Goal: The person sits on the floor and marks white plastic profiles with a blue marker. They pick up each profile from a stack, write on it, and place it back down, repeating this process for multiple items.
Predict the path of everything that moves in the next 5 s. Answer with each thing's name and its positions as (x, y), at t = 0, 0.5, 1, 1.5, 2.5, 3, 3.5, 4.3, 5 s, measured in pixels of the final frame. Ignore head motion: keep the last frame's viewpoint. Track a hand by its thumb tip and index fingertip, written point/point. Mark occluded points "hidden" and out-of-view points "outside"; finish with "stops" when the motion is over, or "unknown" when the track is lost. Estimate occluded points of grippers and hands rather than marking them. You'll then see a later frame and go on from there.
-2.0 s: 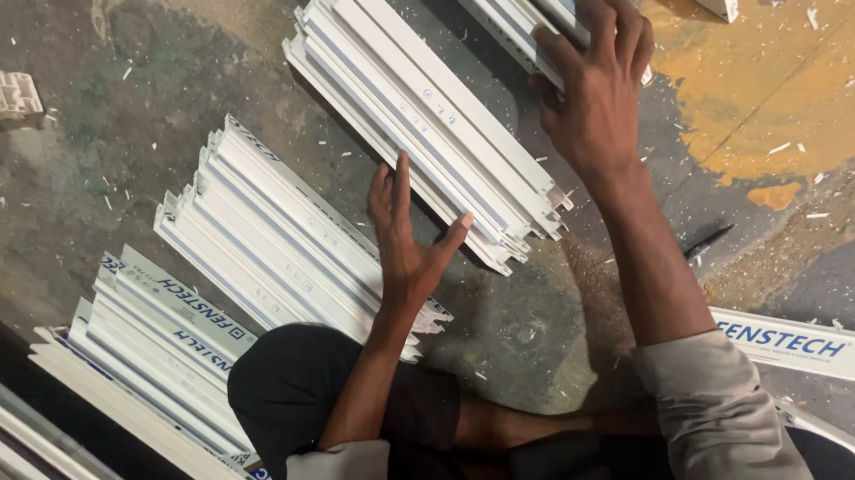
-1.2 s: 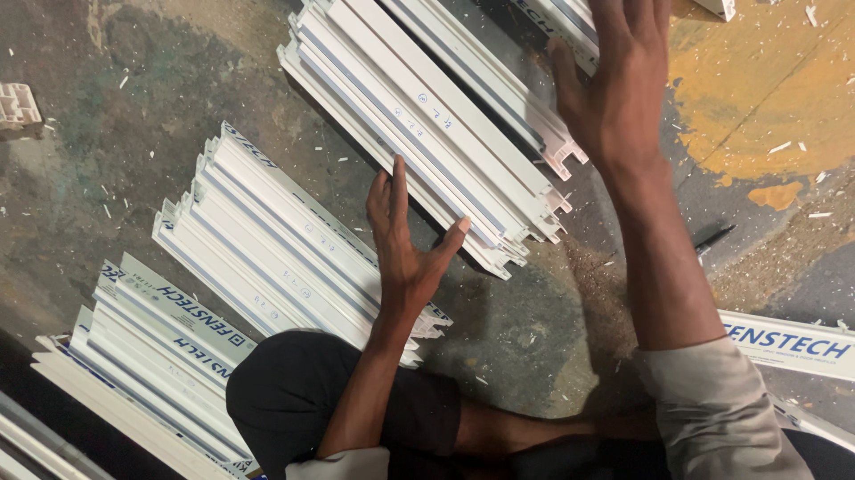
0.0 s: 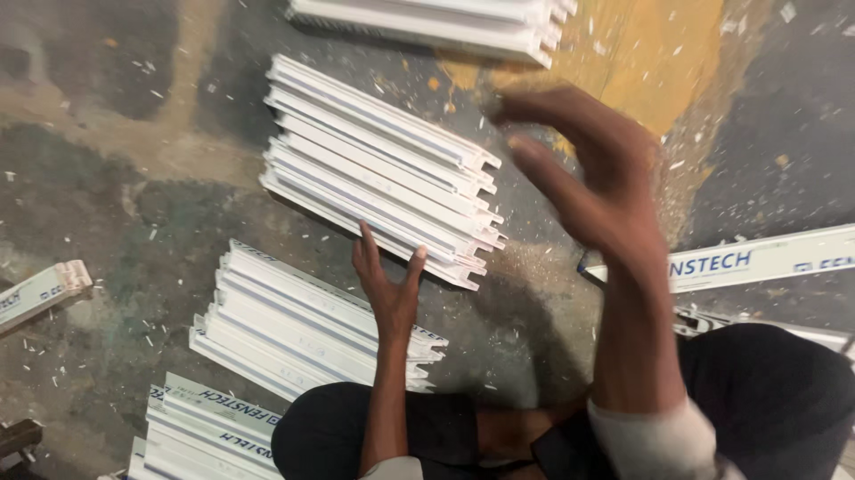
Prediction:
marker pen with blue end: (584, 261) (584, 261) hidden hidden hidden (824, 250) (450, 193) (568, 267) (735, 372)
white notched plastic profile: (383, 180) (383, 180) (383, 180) (383, 180) (383, 180) (383, 180) (393, 208) (388, 190) (542, 374)
mitred FENSTECH profile offcut: (748, 259) (748, 259) (748, 259) (779, 276) (724, 223) (837, 325) stops
left hand: (420, 252)/(359, 226) (405, 232)/(349, 218) (401, 247)/(351, 229) (399, 263)/(354, 245) (394, 272)/(350, 253) (468, 271)/(436, 237) (463, 281)/(448, 265) (466, 267)/(442, 243) (417, 273)/(450, 227)
right hand: (514, 153)/(507, 115) outside (610, 239)/(590, 222) (743, 271)/(721, 222) (788, 222)/(796, 222) (769, 301)/(770, 273) (439, 210)/(441, 195) (458, 177)/(472, 166) (654, 418)/(651, 386)

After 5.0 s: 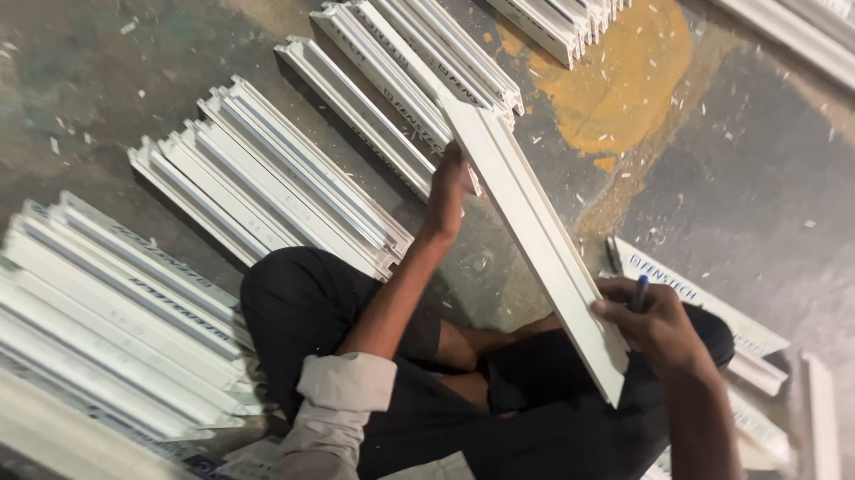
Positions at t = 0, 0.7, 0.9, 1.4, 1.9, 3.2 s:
marker pen with blue end: (640, 293) (499, 272) (499, 282) (552, 307) (536, 296) (545, 301)
white notched plastic profile: (534, 247) (557, 332) (572, 345) (478, 252) (458, 247) (474, 264)
left hand: (459, 143)/(476, 134) (518, 188)/(550, 184) (491, 181)/(533, 183) (396, 206)/(450, 187) (397, 212)/(455, 191) (396, 217)/(449, 210)
right hand: (593, 305)/(589, 291) (481, 265)/(470, 253) (484, 287)/(476, 260) (519, 297)/(520, 284) (507, 282)/(508, 270) (507, 287)/(510, 283)

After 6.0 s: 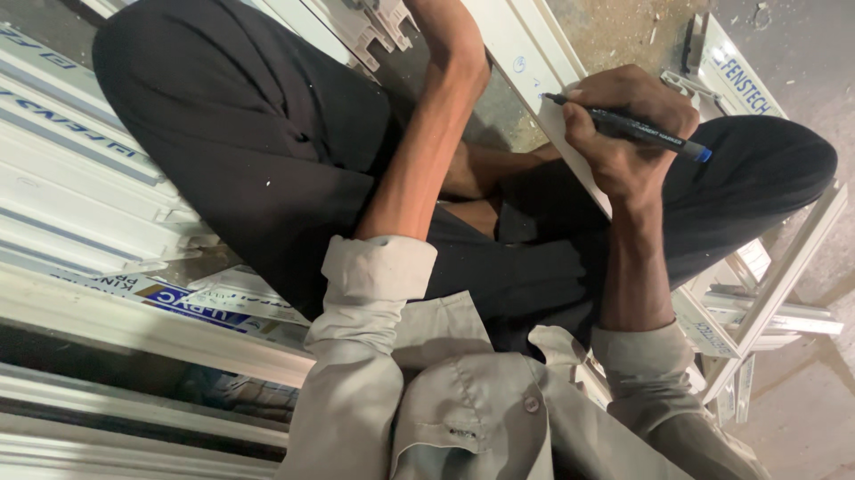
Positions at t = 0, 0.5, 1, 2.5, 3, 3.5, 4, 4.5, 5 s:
marker pen with blue end: (628, 127) (622, 121) (705, 129) (603, 129) (596, 124) (621, 142) (611, 143) (626, 137) (624, 148)
white notched plastic profile: hidden hidden (544, 60) (484, 30) (481, 29) (488, 31) (490, 36) stops
right hand: (568, 103)/(573, 99) (564, 97)/(568, 96) (660, 105)/(657, 84) (549, 99)/(554, 92) (546, 96)/(549, 89) (568, 113)/(571, 103) (561, 116)/(564, 105) (570, 111)/(576, 101) (571, 123)/(573, 112)

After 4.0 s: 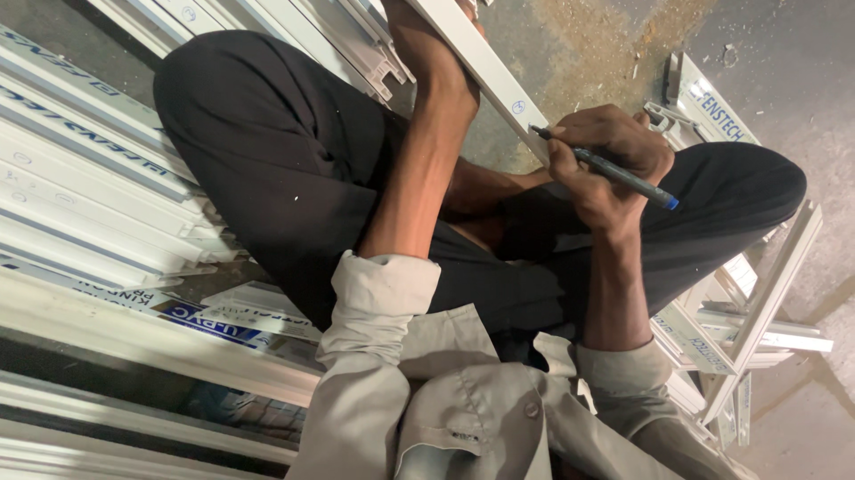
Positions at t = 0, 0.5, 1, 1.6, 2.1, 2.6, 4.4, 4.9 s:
marker pen with blue end: (604, 167) (618, 161) (616, 171) (619, 162) (641, 154) (569, 111) hidden (543, 219)
white notched plastic profile: (492, 75) (494, 73) (496, 76) (496, 75) (494, 72) outside hidden (452, 106)
left hand: outside/(455, 1) outside outside outside outside outside unknown
right hand: (558, 143)/(561, 134) (567, 138)/(572, 130) (568, 149)/(569, 139) (569, 140)/(572, 133) (596, 122)/(597, 115) (529, 85)/(539, 40) (492, 98)/(500, 80) (530, 181)/(518, 160)

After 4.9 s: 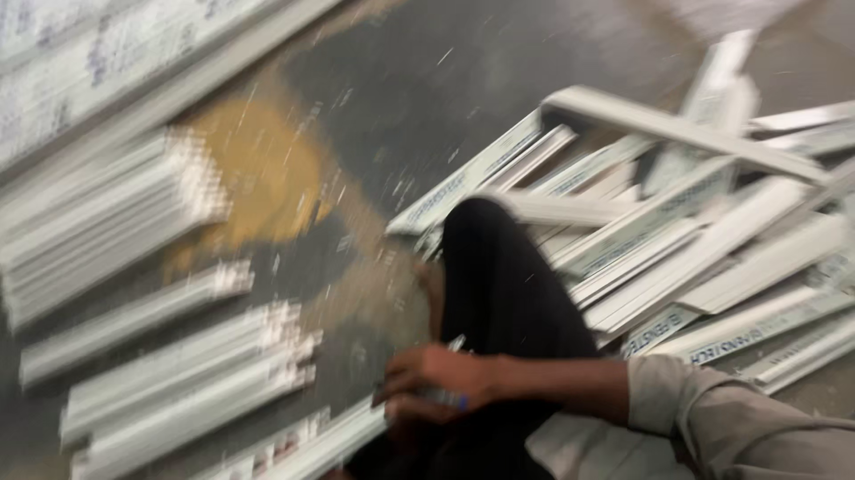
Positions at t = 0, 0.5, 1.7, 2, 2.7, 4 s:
marker pen with blue end: (438, 396) (412, 418) (400, 426) (401, 426) (397, 419) (417, 410)
white notched plastic profile: (347, 433) (329, 450) (332, 450) (332, 448) (325, 450) (332, 449)
left hand: (240, 448)/(239, 431) (264, 468)/(267, 434) (268, 464)/(269, 431) (271, 463)/(274, 429) (262, 462)/(277, 440) (261, 464)/(273, 439)
right hand: (399, 410)/(388, 407) (383, 429)/(367, 420) (369, 438)/(371, 433) (371, 439)/(373, 433) (368, 437)/(373, 431) (388, 427)/(393, 419)

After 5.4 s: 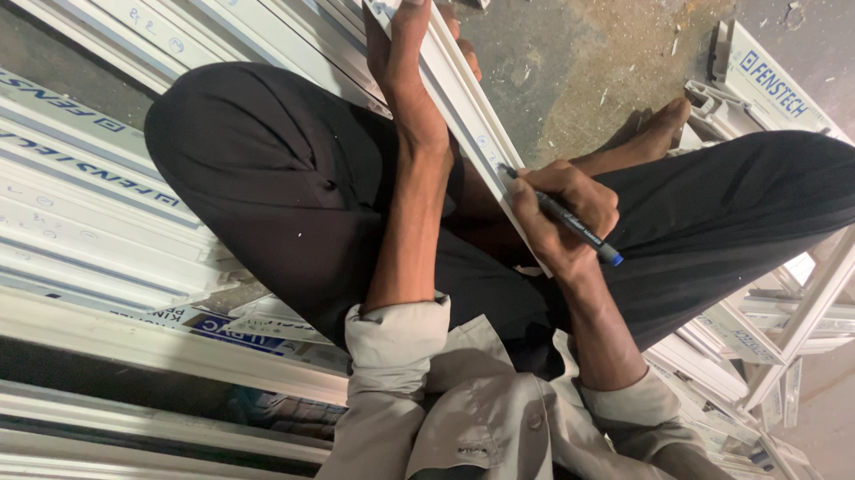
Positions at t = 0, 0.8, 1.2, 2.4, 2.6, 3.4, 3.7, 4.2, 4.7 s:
marker pen with blue end: (562, 215) (586, 226) (542, 208) (535, 194) (537, 196) (535, 190) (558, 210) (542, 207) (543, 201)
white notched plastic profile: (465, 109) (432, 99) (431, 80) (428, 75) (428, 74) (428, 68) (438, 73) stops
left hand: (418, 2)/(438, 7) (365, 13)/(412, 20) (416, 18)/(433, 18) (401, 15)/(432, 13) (395, 12)/(430, 11) (401, 16)/(438, 19) (400, 2)/(433, 16) (395, 3)/(429, 15) (396, 1)/(434, 6)
right hand: (524, 180)/(534, 185) (546, 186)/(555, 163) (514, 186)/(521, 171) (500, 162)/(509, 161) (502, 165)/(511, 163) (503, 161)/(512, 159) (521, 179)/(530, 179) (509, 177)/(519, 176) (515, 175)/(523, 172)

